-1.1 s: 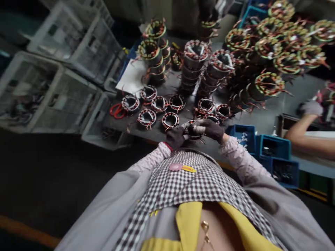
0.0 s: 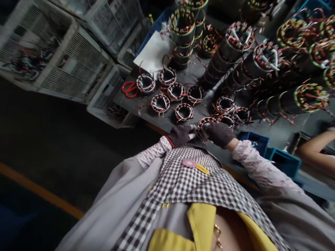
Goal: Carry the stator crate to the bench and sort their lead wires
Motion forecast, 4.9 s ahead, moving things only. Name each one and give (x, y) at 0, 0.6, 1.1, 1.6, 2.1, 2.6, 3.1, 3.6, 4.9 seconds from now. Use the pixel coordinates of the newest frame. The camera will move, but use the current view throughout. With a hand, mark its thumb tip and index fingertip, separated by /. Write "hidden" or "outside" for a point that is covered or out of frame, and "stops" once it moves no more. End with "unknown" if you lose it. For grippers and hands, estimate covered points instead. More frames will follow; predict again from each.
left hand: (193, 136)/(196, 130) (205, 130)/(205, 127) (204, 129)/(199, 127) (195, 137)/(194, 122) (194, 136)/(193, 125) (194, 135)/(193, 127) (195, 135)/(195, 129) (201, 138)/(205, 128) (203, 129)/(202, 120)
right hand: (206, 129)/(206, 131) (211, 124)/(210, 123) (210, 125)/(209, 123) (202, 134)/(200, 133) (206, 133)/(204, 131) (203, 135)/(201, 133) (205, 132)/(202, 132) (258, 143)/(256, 141) (231, 154)/(229, 153)

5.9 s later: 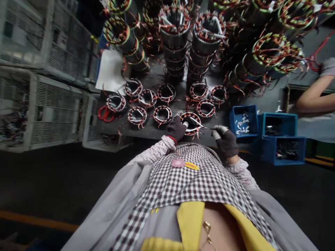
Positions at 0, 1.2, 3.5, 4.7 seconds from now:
copper-wound stator with white lead sleeves: hidden (192, 125) (201, 128) (201, 128)
right hand: (213, 132)/(211, 131) (208, 127)/(208, 120) (201, 124)/(200, 125) (200, 127)/(199, 127)

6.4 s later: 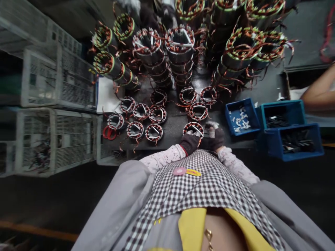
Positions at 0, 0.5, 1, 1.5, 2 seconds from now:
copper-wound stator with white lead sleeves: (193, 132) (185, 122) (176, 112) stops
right hand: (211, 125)/(206, 122) (224, 130)/(220, 128) (197, 129)/(196, 126) (191, 139)/(190, 129) (193, 130)/(191, 129)

